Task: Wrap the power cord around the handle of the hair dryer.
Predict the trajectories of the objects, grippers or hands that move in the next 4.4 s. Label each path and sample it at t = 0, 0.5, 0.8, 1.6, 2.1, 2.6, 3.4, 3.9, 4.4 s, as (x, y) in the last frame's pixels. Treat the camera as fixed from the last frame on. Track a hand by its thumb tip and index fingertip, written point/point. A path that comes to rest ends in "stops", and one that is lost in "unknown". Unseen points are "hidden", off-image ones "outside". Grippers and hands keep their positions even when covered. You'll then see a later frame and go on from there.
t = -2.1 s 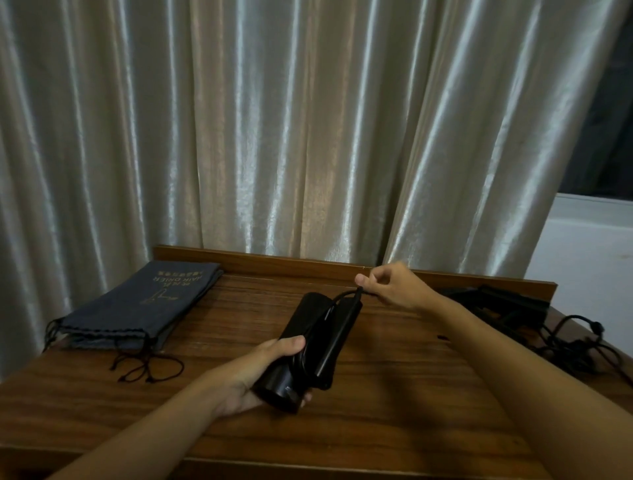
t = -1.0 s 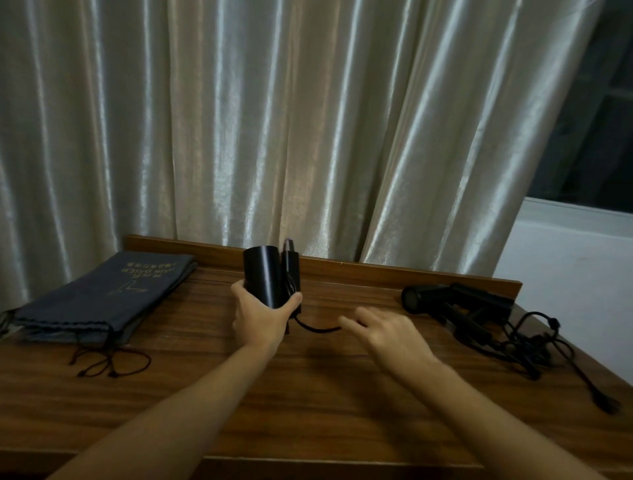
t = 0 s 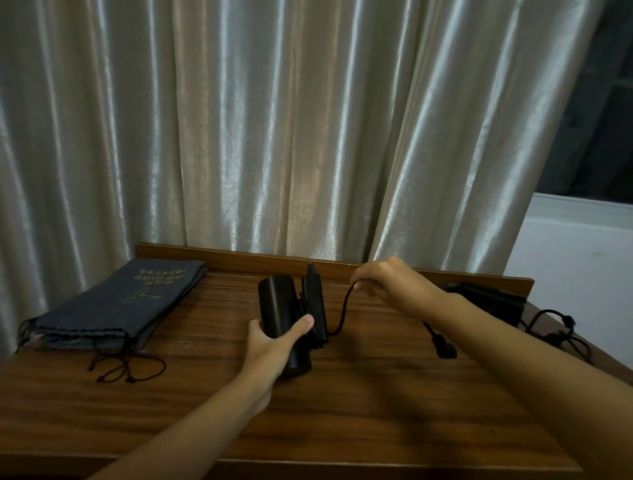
black folding hair dryer with cord: (291, 319) (292, 318) (307, 334) (297, 346) (274, 313) (288, 319) (283, 333) (280, 333) (289, 334)
left hand: (309, 321)/(279, 313) (312, 313)/(289, 310) (311, 311)/(307, 314) (292, 348)/(305, 344) (278, 300)/(280, 308) (307, 325)/(274, 317) (285, 324)/(283, 336) (286, 326)/(281, 329) (296, 336)/(282, 327)
right hand: (354, 285)/(349, 288) (307, 294)/(302, 299) (314, 280)/(308, 283) (329, 290)/(338, 300) (327, 329)/(320, 314) (333, 352)/(316, 340) (297, 385)/(291, 381) (343, 282)/(328, 282) (374, 297)/(358, 308)

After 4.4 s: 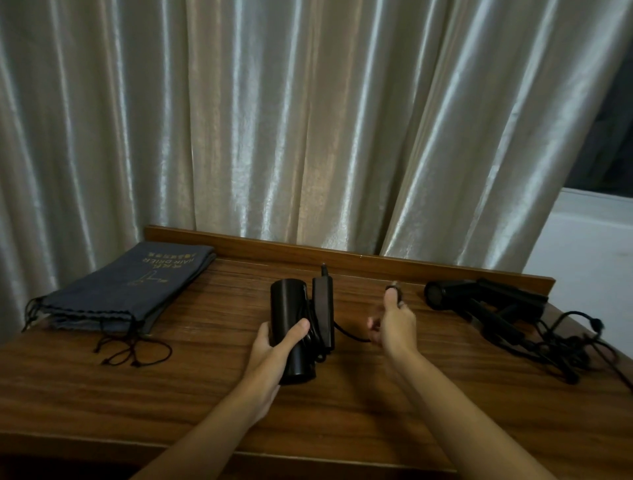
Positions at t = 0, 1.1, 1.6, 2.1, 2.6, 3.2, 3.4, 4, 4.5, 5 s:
black folding hair dryer with cord: (300, 325) (300, 326) (303, 325) (305, 325) (306, 323) (307, 322) (303, 321) (295, 318) (294, 319) (285, 319)
left hand: (307, 327)/(292, 317) (302, 324)/(292, 316) (305, 323)/(293, 316) (307, 323)/(296, 317) (317, 330)/(291, 316) (323, 332)/(292, 316) (321, 332)/(292, 317) (311, 331)/(293, 320) (322, 322)/(298, 313) (286, 319)/(290, 317)
right hand: (391, 290)/(372, 301) (318, 325)/(327, 318) (330, 325)/(329, 318) (344, 326)/(334, 312) (350, 334)/(341, 314) (351, 332)/(334, 318) (341, 329)/(327, 316) (305, 349)/(298, 316) (285, 300)/(297, 279) (285, 323)/(293, 287)

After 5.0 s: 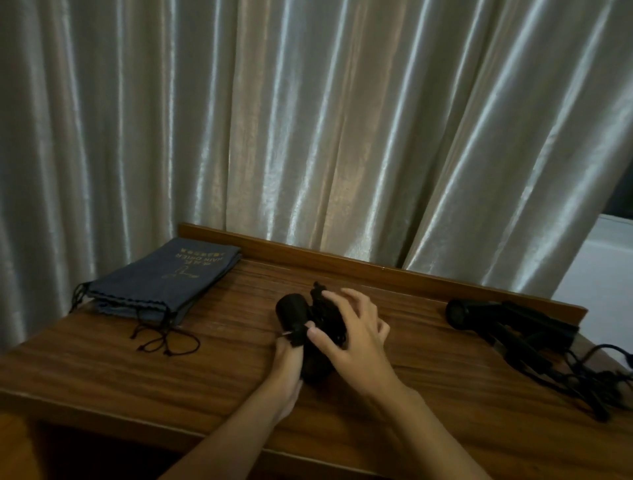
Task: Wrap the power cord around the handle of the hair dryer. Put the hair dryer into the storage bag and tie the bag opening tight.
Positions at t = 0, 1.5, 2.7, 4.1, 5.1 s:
black folding hair dryer with cord: (309, 325) (360, 337) (359, 336) (359, 336) (369, 335)
gray drawstring storage bag: (168, 274) (168, 274) (168, 274) (226, 294) (266, 319)
left hand: (310, 325)/(313, 323) (346, 354)/(341, 333) (303, 349)/(312, 342) (213, 305)/(213, 304) (289, 325)/(307, 284)
right hand: (312, 328)/(320, 294) (398, 320)/(392, 320) (434, 356)/(421, 351) (272, 293)/(266, 284) (317, 311)/(328, 293)

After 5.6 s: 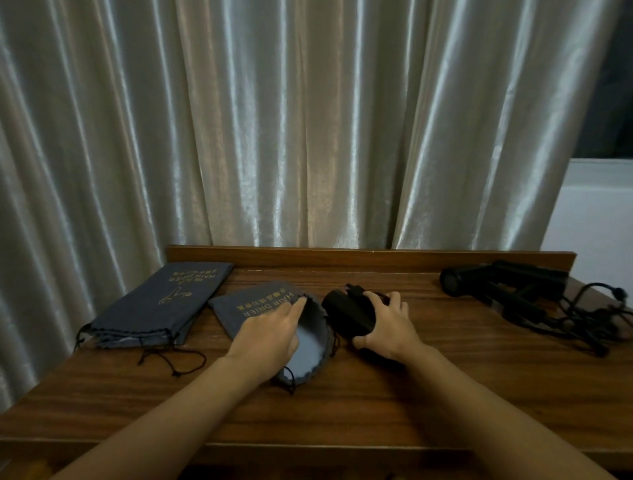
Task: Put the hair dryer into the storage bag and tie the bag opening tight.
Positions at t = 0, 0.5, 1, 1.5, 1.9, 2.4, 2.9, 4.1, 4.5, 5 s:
black folding hair dryer with cord: (354, 317) (387, 331) (330, 359) (302, 337) (307, 328) (324, 337) (320, 337) hidden hidden hidden
gray drawstring storage bag: (271, 319) (268, 317) (264, 311) (262, 306) (256, 310) (254, 316) (267, 305) (303, 260) (309, 252) (321, 248)
left hand: (294, 323)/(304, 286) (300, 322)/(307, 280) (288, 328)/(309, 285) (280, 320)/(294, 275) (296, 333)/(307, 302) (300, 309)/(305, 295) (306, 322)/(317, 305) (242, 194)/(247, 192) (265, 189)/(267, 193) (285, 212)/(288, 214)
right hand: (351, 341)/(366, 290) (391, 382)/(401, 302) (351, 406)/(338, 325) (305, 369)/(310, 301) (289, 338)/(315, 294) (308, 359)/(331, 328) (302, 344)/(326, 335) (349, 174)/(341, 168) (355, 180)/(350, 174) (375, 204)/(368, 196)

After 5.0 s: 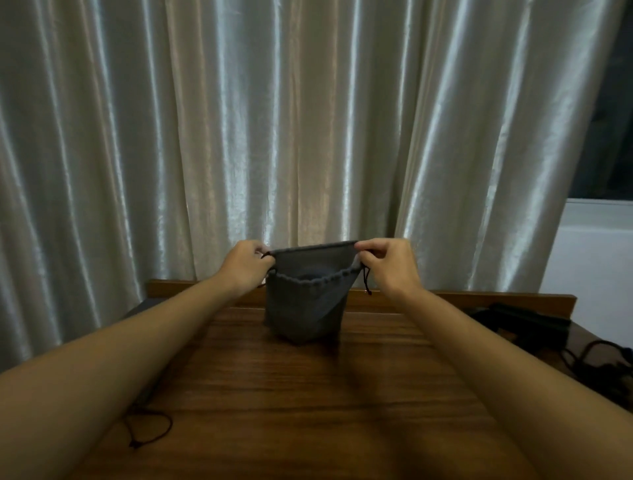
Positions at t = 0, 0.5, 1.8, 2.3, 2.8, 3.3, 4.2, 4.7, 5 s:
gray drawstring storage bag: (308, 297) (315, 372) (310, 398) (309, 404) (310, 409) (304, 405) (306, 410) (306, 404) (306, 404)
left hand: (270, 257)/(273, 260) (270, 377)/(268, 385) (217, 438)/(206, 429) (282, 457)/outside (290, 470)/outside outside outside outside outside
right hand: (366, 252)/(359, 243) (382, 360)/(370, 357) (447, 438)/(437, 414) (370, 455)/outside outside outside (317, 472)/outside (335, 478)/(321, 474) (336, 478)/(323, 475)

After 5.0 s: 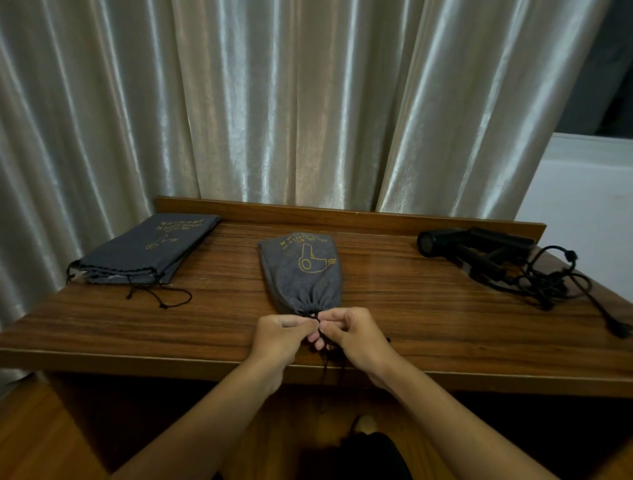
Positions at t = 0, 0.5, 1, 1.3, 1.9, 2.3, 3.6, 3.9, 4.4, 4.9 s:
left hand: (316, 322)/(322, 331) (321, 326)/(322, 333) (314, 324)/(314, 329) (313, 320)/(316, 329) (308, 329)/(309, 337) stops
right hand: (323, 324)/(313, 324) (325, 328)/(323, 325) (332, 323)/(326, 317) (312, 338)/(315, 327) (313, 323)/(311, 324) (315, 319)/(313, 313) (316, 325)/(325, 314) (314, 323)/(319, 308) (314, 327)/(312, 316) (313, 328)/(315, 316)

